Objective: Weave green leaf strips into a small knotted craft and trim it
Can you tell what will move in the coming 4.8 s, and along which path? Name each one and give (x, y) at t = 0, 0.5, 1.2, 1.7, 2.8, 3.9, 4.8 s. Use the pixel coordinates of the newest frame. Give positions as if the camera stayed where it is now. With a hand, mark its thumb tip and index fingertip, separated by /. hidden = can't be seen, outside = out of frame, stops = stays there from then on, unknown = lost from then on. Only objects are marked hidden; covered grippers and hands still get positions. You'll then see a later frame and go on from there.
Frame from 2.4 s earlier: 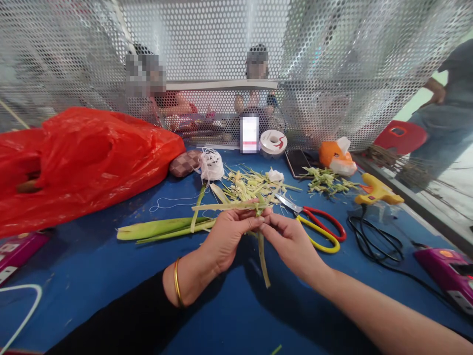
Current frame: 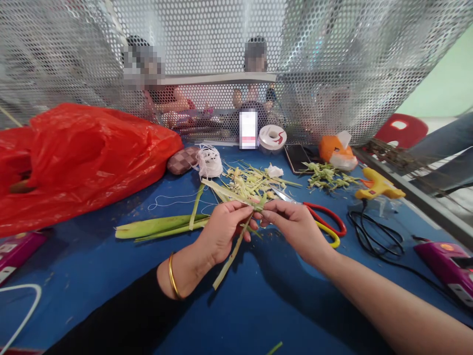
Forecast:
woven green leaf strip craft: (257, 208) (259, 209) (259, 210) (258, 211) (267, 221) (274, 255) (275, 250)
left hand: (259, 208)/(263, 207) (258, 211)/(263, 217) (265, 217)/(266, 220) (258, 209)/(257, 212) (271, 224)/(258, 234) (290, 257)/(291, 270) (288, 247)/(289, 261)
right hand: (262, 211)/(258, 218) (261, 215)/(261, 219) (263, 215)/(266, 221) (261, 215)/(263, 220) (266, 208)/(274, 216) (261, 217)/(271, 223) (270, 205)/(268, 211)

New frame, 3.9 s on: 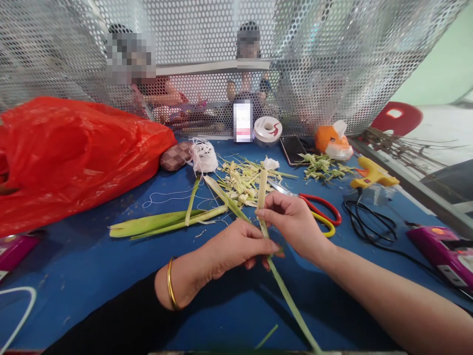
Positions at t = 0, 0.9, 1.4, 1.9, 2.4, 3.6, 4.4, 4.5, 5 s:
woven green leaf strip craft: (269, 247) (271, 242) (259, 210) (259, 220) (251, 208) (247, 205) (251, 206) (252, 208) (247, 201)
left hand: (285, 248)/(287, 261) (283, 239)/(285, 252) (257, 203)/(265, 215) (266, 220)/(270, 226) (254, 198)/(261, 205) (253, 202)/(254, 195) (257, 201)/(252, 209) (257, 200)/(253, 207) (248, 195)/(252, 200)
right hand: (256, 210)/(266, 215) (265, 197)/(262, 203) (258, 201)/(256, 208) (262, 199)/(267, 210) (276, 183)/(274, 190) (252, 219)/(265, 237) (258, 215)/(267, 229) (259, 214)/(269, 230) (257, 216)/(266, 233)

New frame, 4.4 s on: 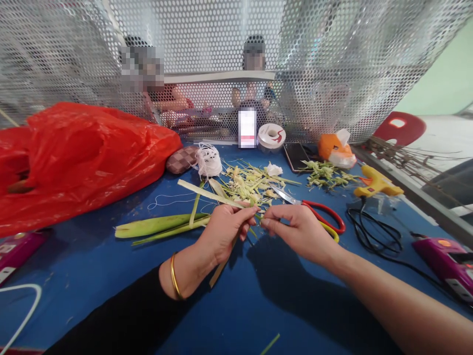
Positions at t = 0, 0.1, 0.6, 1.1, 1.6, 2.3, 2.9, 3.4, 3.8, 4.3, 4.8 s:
woven green leaf strip craft: (256, 211) (257, 213) (251, 206) (257, 208) (264, 223) (274, 243) (263, 240) (263, 224) (260, 224) (254, 211) (253, 209)
left hand: (262, 206)/(257, 214) (262, 205)/(258, 212) (252, 200)/(256, 205) (255, 201)/(263, 208) (272, 224)/(271, 234) (280, 241)/(285, 249) (284, 254)/(289, 259) (262, 208)/(274, 227) (264, 223)/(268, 231) (258, 206)/(263, 209) (261, 213)/(262, 206)
right hand: (263, 220)/(271, 235) (264, 220)/(273, 235) (261, 221)/(270, 238) (264, 198)/(263, 213) (261, 205)/(268, 216) (258, 225)/(264, 228) (254, 227)/(258, 231) (267, 208)/(258, 210) (264, 216)/(269, 228) (277, 202)/(273, 206) (253, 224)/(261, 238)

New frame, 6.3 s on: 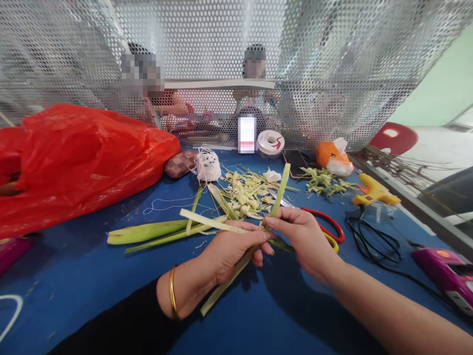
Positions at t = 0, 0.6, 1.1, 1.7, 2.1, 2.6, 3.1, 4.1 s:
woven green leaf strip craft: (265, 231) (264, 234) (259, 255) (258, 250) (270, 250) (265, 249) (266, 237) (272, 275)
left hand: (276, 232)/(274, 243) (270, 238)/(271, 240) (280, 258)/(279, 264) (275, 266)/(278, 278) (278, 257)/(279, 262) (279, 264)/(277, 272) (268, 230)/(273, 244) (283, 286)/(288, 299)
right hand: (263, 219)/(270, 230) (262, 215)/(272, 231) (255, 242)/(249, 244) (258, 246)/(258, 244) (260, 238)/(265, 240) (260, 237)/(262, 243) (271, 215)/(265, 216) (254, 246)/(254, 242)

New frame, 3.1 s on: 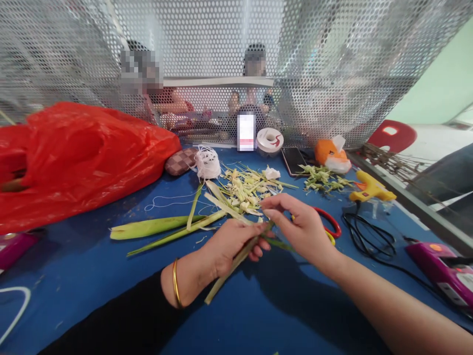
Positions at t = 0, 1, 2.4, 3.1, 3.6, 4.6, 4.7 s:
woven green leaf strip craft: (264, 232) (270, 268) (246, 222) (249, 220) (245, 223) (250, 221) (249, 213)
left hand: (266, 225)/(271, 238) (280, 277)/(284, 289) (255, 209)/(260, 215) (248, 208)/(257, 215) (253, 213)/(256, 216) (254, 216)/(258, 221) (249, 210)/(257, 214)
right hand: (269, 210)/(263, 211) (252, 240)/(252, 236) (244, 263)/(238, 261) (263, 218)/(272, 226) (259, 240)/(250, 236) (259, 226)/(250, 230) (262, 215)/(255, 215)

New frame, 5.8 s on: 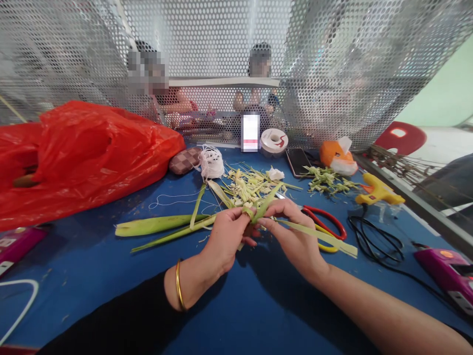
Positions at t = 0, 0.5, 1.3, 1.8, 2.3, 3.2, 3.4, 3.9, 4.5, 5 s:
woven green leaf strip craft: (253, 217) (254, 212) (262, 222) (263, 227) (263, 233) (260, 219) (258, 217) (253, 212) (261, 223) (261, 218)
left hand: (259, 208)/(262, 216) (257, 214)/(262, 219) (265, 222)/(269, 231) (261, 228)/(264, 237) (263, 235)/(263, 239) (258, 215)/(255, 217) (257, 212)/(255, 212) (252, 206)/(254, 212) (263, 216)/(261, 230) (258, 209)/(262, 219)
right hand: (262, 218)/(265, 219) (269, 217)/(257, 220) (265, 213)/(273, 221) (264, 217)/(273, 217) (266, 222)/(259, 229) (273, 213)/(276, 227) (275, 207)/(278, 230) (281, 221)/(286, 238) (264, 217)/(270, 228) (267, 216)/(271, 214)

